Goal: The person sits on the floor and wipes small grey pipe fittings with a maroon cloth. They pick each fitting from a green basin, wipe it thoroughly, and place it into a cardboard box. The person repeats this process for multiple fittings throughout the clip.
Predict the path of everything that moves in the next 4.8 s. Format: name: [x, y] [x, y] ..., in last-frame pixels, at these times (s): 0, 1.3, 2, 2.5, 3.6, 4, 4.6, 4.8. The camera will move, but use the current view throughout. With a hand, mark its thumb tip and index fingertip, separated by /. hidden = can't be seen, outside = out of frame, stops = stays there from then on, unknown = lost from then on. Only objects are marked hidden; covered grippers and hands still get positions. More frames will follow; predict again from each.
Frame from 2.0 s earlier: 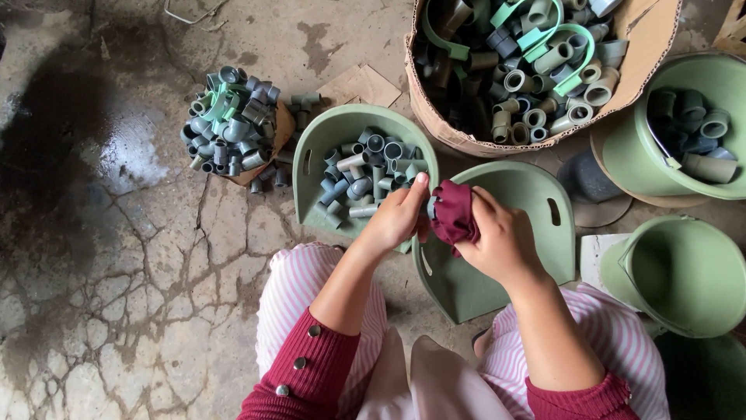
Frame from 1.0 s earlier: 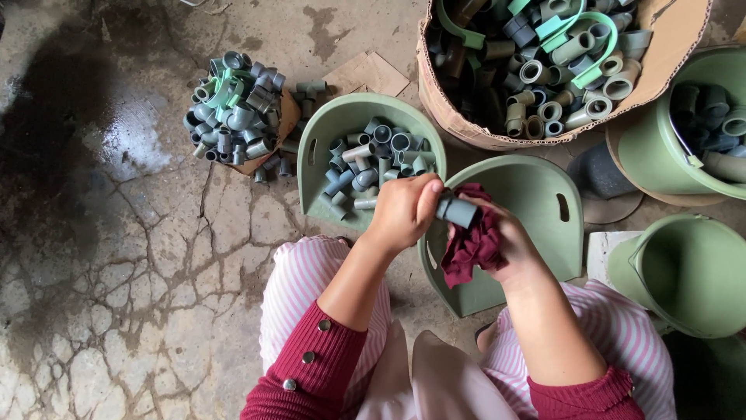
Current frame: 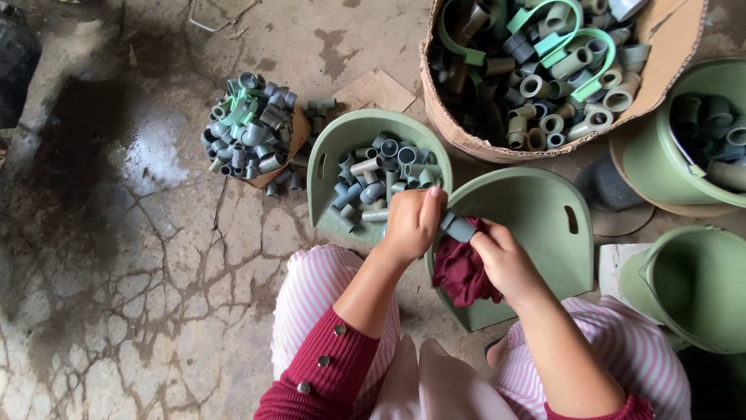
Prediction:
maroon cloth: [463, 268] [477, 224] [737, 164] [542, 157] [512, 151] [531, 161] [471, 244] [473, 229]
blue-grey pipe adapter: [457, 228] [464, 189] [728, 132] [729, 154] stops
glossy grey pipe fitting: hidden hidden hidden hidden hidden [475, 158] [464, 174] [461, 180]
left hand: [434, 190]/[433, 220] [469, 207]/[453, 193] [506, 242]/[523, 206] [511, 134]/[520, 126] [521, 72]/[526, 65] [469, 136]/[477, 157] [486, 219]/[470, 207] [478, 208]/[468, 180]
right hand: [462, 227]/[455, 233] [477, 196]/[484, 204] outside [517, 193]/[520, 189] [495, 181]/[502, 166] [524, 153]/[524, 152] [476, 257]/[477, 240] [480, 239]/[474, 227]

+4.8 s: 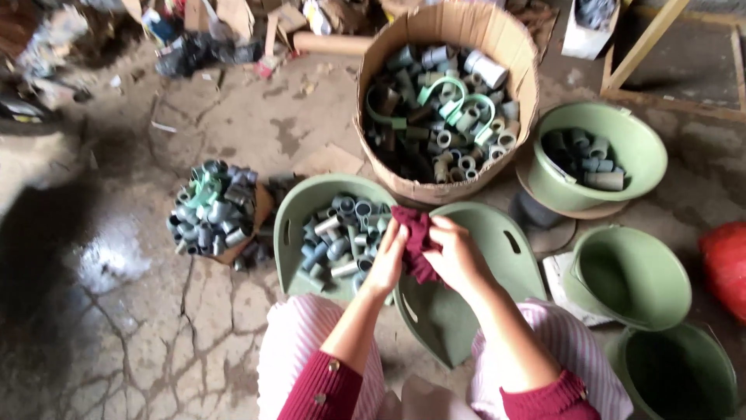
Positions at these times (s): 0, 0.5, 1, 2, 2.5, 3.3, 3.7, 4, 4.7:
maroon cloth: [416, 243] [427, 214] [410, 247] [405, 252] [437, 228] [422, 227] [426, 214] [410, 237] [423, 240]
glossy grey pipe fitting: [399, 206] [393, 217] [388, 235] [389, 234] [378, 207] [400, 222] [397, 216] [397, 232] [388, 204]
left hand: [413, 222]/[405, 206] [368, 206]/[378, 189] [387, 240]/[387, 212] [377, 217]/[393, 210] [352, 214]/[368, 198] [397, 220]/[395, 219] [383, 205]/[389, 219] [390, 216]/[391, 241] [372, 202]/[391, 209]
right hand: [423, 250]/[417, 241] [425, 205]/[429, 199] [404, 226]/[401, 233] [408, 242]/[414, 254] [424, 224]/[429, 222] [414, 198]/[410, 219] [407, 225]/[409, 208] [414, 249]/[415, 239] [418, 214]/[406, 231]

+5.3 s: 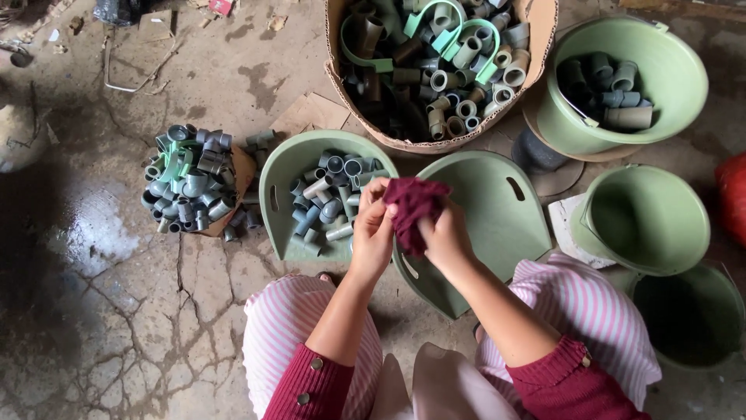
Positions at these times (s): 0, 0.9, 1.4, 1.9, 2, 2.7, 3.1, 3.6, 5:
maroon cloth: [414, 208] [426, 205] [600, 121] [643, 130] [636, 132] [469, 160] [472, 146] [460, 150] [387, 241]
glossy grey pipe fitting: hidden hidden [569, 125] [632, 101] [629, 104] [621, 131] stops
left hand: [395, 200]/[406, 213] [403, 205]/[406, 187] [419, 214]/[439, 194] [433, 213]/[446, 203] [441, 213]/[453, 206] [464, 227]/[466, 219] [408, 137]/[420, 131] [417, 93]/[429, 62] [369, 215]/[374, 194]
right hand: [418, 207]/[419, 200] [403, 192]/[404, 198] [610, 101]/[594, 101] [656, 117]/[659, 116] [647, 115]/[651, 116] [481, 187]/[472, 169] [471, 180]/[468, 159] [442, 184]/[460, 156] [377, 245]/[377, 226]

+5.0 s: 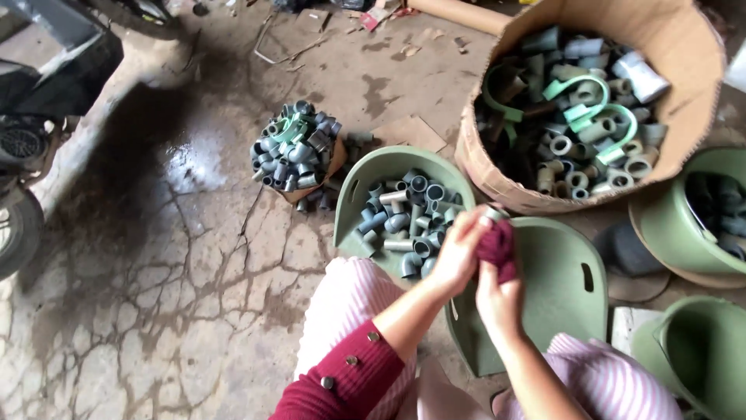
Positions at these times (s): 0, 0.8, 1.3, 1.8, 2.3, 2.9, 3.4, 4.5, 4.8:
maroon cloth: [498, 247] [530, 247] [530, 235] [534, 236] [538, 236] [542, 233] [528, 235] [528, 237] [536, 228]
greenish-grey pipe fitting: [493, 216] [515, 228] [509, 219] [508, 227] [504, 239] [512, 225] [491, 221] [507, 240] [504, 217]
left hand: [488, 220]/[494, 207] [499, 227]/[516, 223] [499, 230]/[499, 196] [494, 233]/[497, 231] [488, 225]/[502, 240] [499, 227]/[506, 219] [469, 199]/[502, 208] [497, 220]/[504, 220] [497, 220]/[477, 191]
right hand: [488, 246]/[492, 232] [528, 230]/[528, 223] [528, 225]/[528, 218] [529, 226]/[530, 219] [528, 216]/[538, 215] [535, 222]/[531, 226] [504, 224]/[513, 250] [513, 239]/[522, 251] [520, 230]/[520, 238]

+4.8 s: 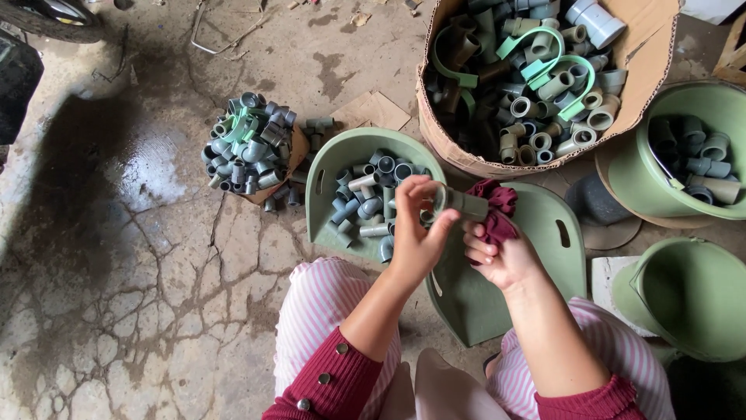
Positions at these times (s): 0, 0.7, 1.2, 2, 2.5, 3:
maroon cloth: [497, 210] [454, 234] [497, 225] [466, 267] [503, 259] [464, 241]
greenish-grey pipe fitting: [460, 204] [448, 215] [459, 232] [443, 247] [455, 234] [463, 200]
left hand: [453, 210]/[427, 181] [435, 204]/[452, 181] [449, 219]/[449, 175] [445, 208]/[458, 209] [435, 213]/[458, 206] [453, 220]/[461, 199]
right hand: [481, 214]/[481, 224] [443, 234]/[453, 206] [523, 192]/[481, 203] [465, 262]/[470, 237] [493, 245]/[460, 253] [455, 230]/[476, 185]

